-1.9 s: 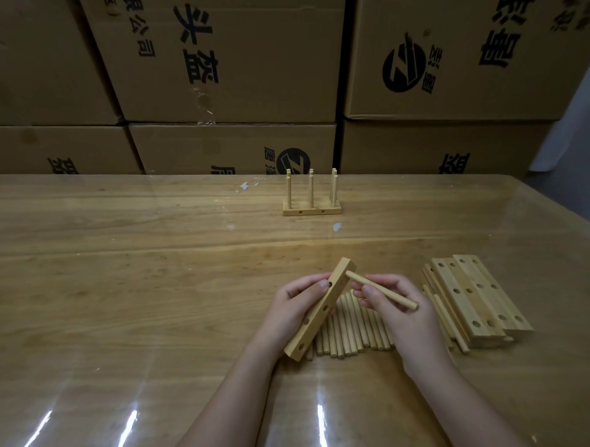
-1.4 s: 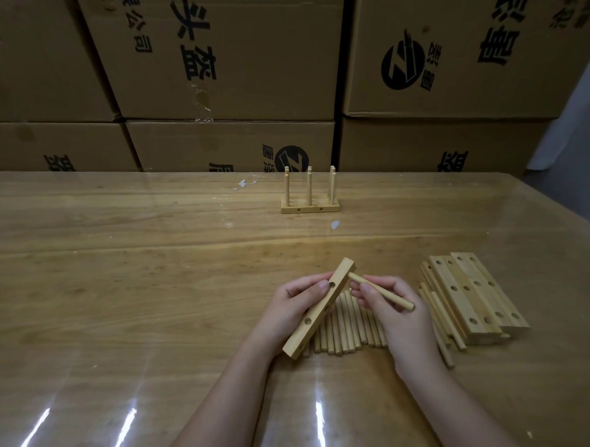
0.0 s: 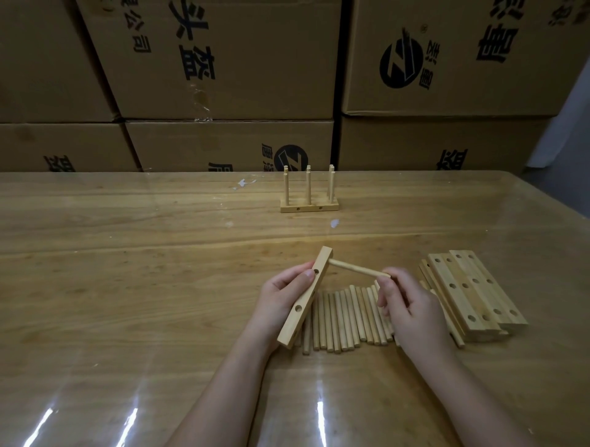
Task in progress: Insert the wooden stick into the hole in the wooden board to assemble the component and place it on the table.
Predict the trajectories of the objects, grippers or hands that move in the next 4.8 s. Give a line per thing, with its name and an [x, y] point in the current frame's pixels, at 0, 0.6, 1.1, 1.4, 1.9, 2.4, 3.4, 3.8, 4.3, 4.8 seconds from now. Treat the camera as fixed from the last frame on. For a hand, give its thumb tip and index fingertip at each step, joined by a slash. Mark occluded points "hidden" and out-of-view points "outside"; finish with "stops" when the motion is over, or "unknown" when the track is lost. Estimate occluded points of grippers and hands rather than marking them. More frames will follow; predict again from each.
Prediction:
wooden board with holes: [305, 297] [304, 298] [306, 298] [309, 299] [274, 278] [276, 277] [273, 277] [280, 280] [292, 285] [295, 286]
round wooden stick: [360, 269] [360, 272] [360, 275] [363, 273] [297, 223] [302, 224] [300, 224] [317, 233] [335, 241] [340, 245]
round wooden stick: [307, 325] [307, 325] [307, 325] [307, 325] [307, 325] [300, 319] [303, 321] [337, 283] [339, 283] [333, 292]
left hand: [314, 272]/[320, 262] [315, 273]/[320, 264] [314, 273]/[322, 264] [316, 274]/[324, 265] [274, 254]/[282, 260] [275, 253]/[282, 262] [276, 255]/[281, 263] [284, 257]/[294, 259] [298, 261]/[309, 257] [300, 263]/[310, 257]
right hand: [382, 281]/[371, 281] [381, 283]/[371, 293] [381, 284]/[374, 299] [381, 281]/[374, 296] [306, 351]/[300, 325] [300, 354]/[291, 350] [297, 347]/[293, 343] [320, 313]/[330, 303] [358, 287]/[359, 282] [344, 298]/[333, 285]

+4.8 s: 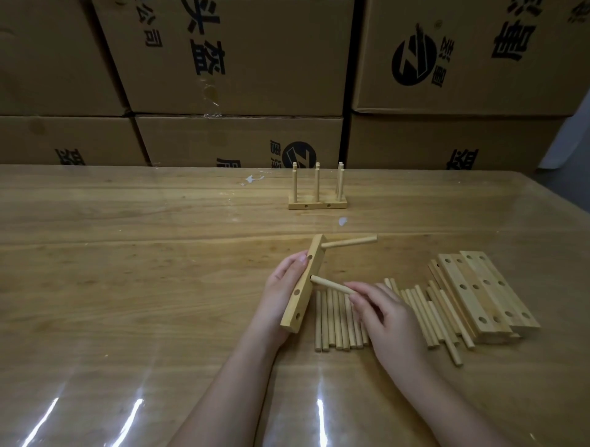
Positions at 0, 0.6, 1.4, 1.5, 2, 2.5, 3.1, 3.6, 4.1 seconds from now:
round wooden stick: [349, 242] [355, 250] [361, 257] [361, 257] [345, 244] [350, 248] stops
right hand: [352, 296]/[342, 282] [355, 295]/[349, 280] [356, 297]/[351, 287] [355, 298]/[350, 288] [367, 287]/[361, 286] [369, 287]/[362, 300] [369, 289]/[366, 307] stops

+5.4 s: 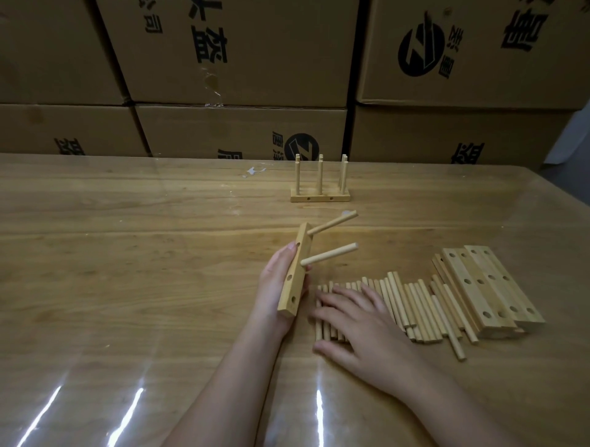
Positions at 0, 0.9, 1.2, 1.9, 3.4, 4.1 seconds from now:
wooden board with holes: [295, 269] [282, 263] [282, 263] [289, 265] [286, 264] [284, 264]
round wooden stick: [333, 222] [301, 211] [310, 214] [327, 223] [323, 222] [321, 223]
round wooden stick: [329, 254] [306, 241] [311, 248] [325, 259] [322, 257] [321, 257]
round wooden stick: [319, 314] [323, 294] stops
left hand: [295, 245]/[304, 245] [280, 242]/[288, 242] [281, 241]/[286, 239] [292, 243]/[297, 237] [288, 242]/[292, 238] [285, 242]/[290, 238]
right hand: [312, 342]/[304, 307] [347, 298]/[342, 290] [344, 299]/[337, 288] [350, 297]/[339, 287] [355, 297]/[348, 289] [350, 299]/[343, 291]

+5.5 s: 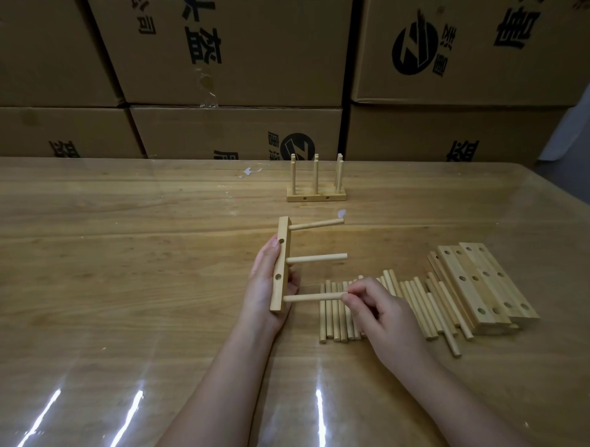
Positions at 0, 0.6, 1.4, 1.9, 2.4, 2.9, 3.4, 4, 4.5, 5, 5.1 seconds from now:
wooden board with holes: [280, 265] [281, 264] [280, 264] [284, 264] [321, 257] [336, 261] [337, 270] [336, 272] [319, 231] [316, 205] [317, 205]
round wooden stick: [317, 224] [317, 224] [317, 224] [316, 220] [293, 214] [301, 224] [300, 239] [300, 242] [290, 211] [288, 186] [289, 186]
round wooden stick: [317, 258] [317, 258] [317, 258] [320, 253] [329, 222] [338, 225] [336, 236] [336, 240] [319, 208] [314, 185] [316, 184]
round wooden stick: [316, 297] [317, 297] [317, 296] [324, 292] [366, 233] [376, 228] [370, 234] [371, 239] [348, 206] [339, 184] [340, 184]
left hand: [280, 241]/[286, 236] [280, 241]/[286, 236] [282, 241]/[286, 236] [281, 242]/[285, 235] [309, 254]/[311, 246] [305, 258]/[306, 248] [298, 276]/[297, 258] [297, 274]/[295, 256] [291, 234]/[286, 223] [300, 206]/[279, 192] [303, 205]/[280, 192]
right hand: [344, 297]/[342, 298] [345, 296]/[342, 299] [345, 297]/[341, 299] [351, 293]/[340, 280] [363, 276]/[364, 262] [382, 272]/[380, 252] [382, 270]/[378, 254] [382, 269]/[379, 255] [379, 272]/[370, 269] stops

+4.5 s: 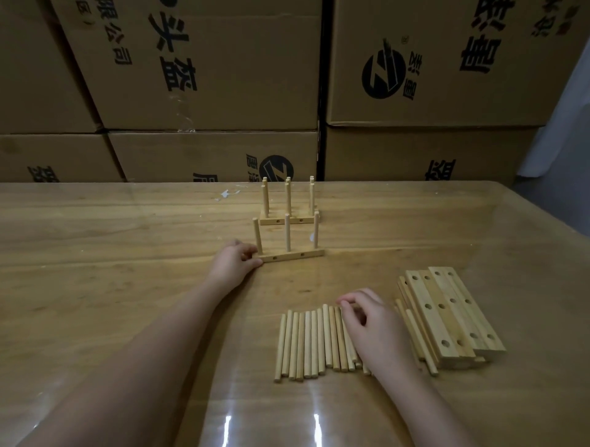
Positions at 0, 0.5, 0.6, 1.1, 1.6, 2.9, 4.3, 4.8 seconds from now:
wooden board with holes: [289, 255] [290, 228] [291, 227] [292, 224] stops
round wooden stick: [258, 236] [261, 209] [262, 209] [265, 204] stops
round wooden stick: [288, 232] [287, 207] [289, 207] [289, 203] stops
round wooden stick: [316, 229] [312, 206] [313, 206] [314, 202] stops
wooden board with holes: [431, 312] [431, 312] [431, 312] [431, 312] [431, 312] [432, 312] [285, 304] [250, 268]
left hand: [260, 259]/[257, 248] [274, 229]/[253, 215] [277, 228]/[254, 215] [277, 224]/[257, 219] [267, 233]/[262, 218] [289, 303]/[296, 300] [283, 296]/[294, 298] [242, 274]/[258, 273]
right hand: [343, 301]/[334, 297] [341, 301]/[332, 301] [341, 301]/[332, 302] [340, 302]/[331, 304] [339, 302]/[331, 302] [414, 315]/[413, 292] [309, 316]/[300, 299] [335, 315]/[345, 296]

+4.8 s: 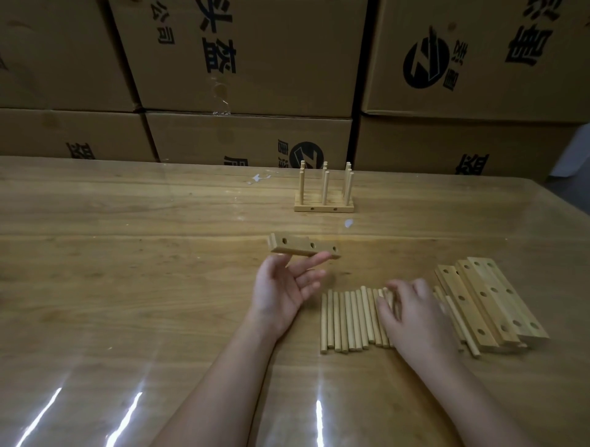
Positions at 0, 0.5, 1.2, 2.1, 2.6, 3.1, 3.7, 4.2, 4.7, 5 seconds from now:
wooden board with holes: [304, 246] [329, 273] [340, 279] [340, 277] [344, 278] [345, 279] [336, 274] [333, 270] [329, 271] [314, 261]
round wooden stick: [393, 311] [378, 292] [398, 278] [394, 276] [403, 277] [401, 279] [392, 264] [388, 257] [381, 246] [333, 214]
left hand: [293, 252]/[310, 251] [334, 268]/[335, 258] [332, 273]/[348, 270] [332, 272]/[347, 267] [342, 278]/[352, 267] [344, 282]/[355, 270] [334, 273]/[344, 265] [331, 269]/[338, 257] [324, 268]/[336, 264] [309, 257]/[323, 257]
right hand: [378, 296]/[386, 280] [374, 295]/[371, 281] [390, 281]/[392, 271] [388, 280]/[394, 281] [394, 279]/[399, 280] [391, 282]/[398, 283] [397, 280]/[401, 259] [410, 276]/[404, 273] [436, 271]/[421, 260] [377, 294]/[391, 274]

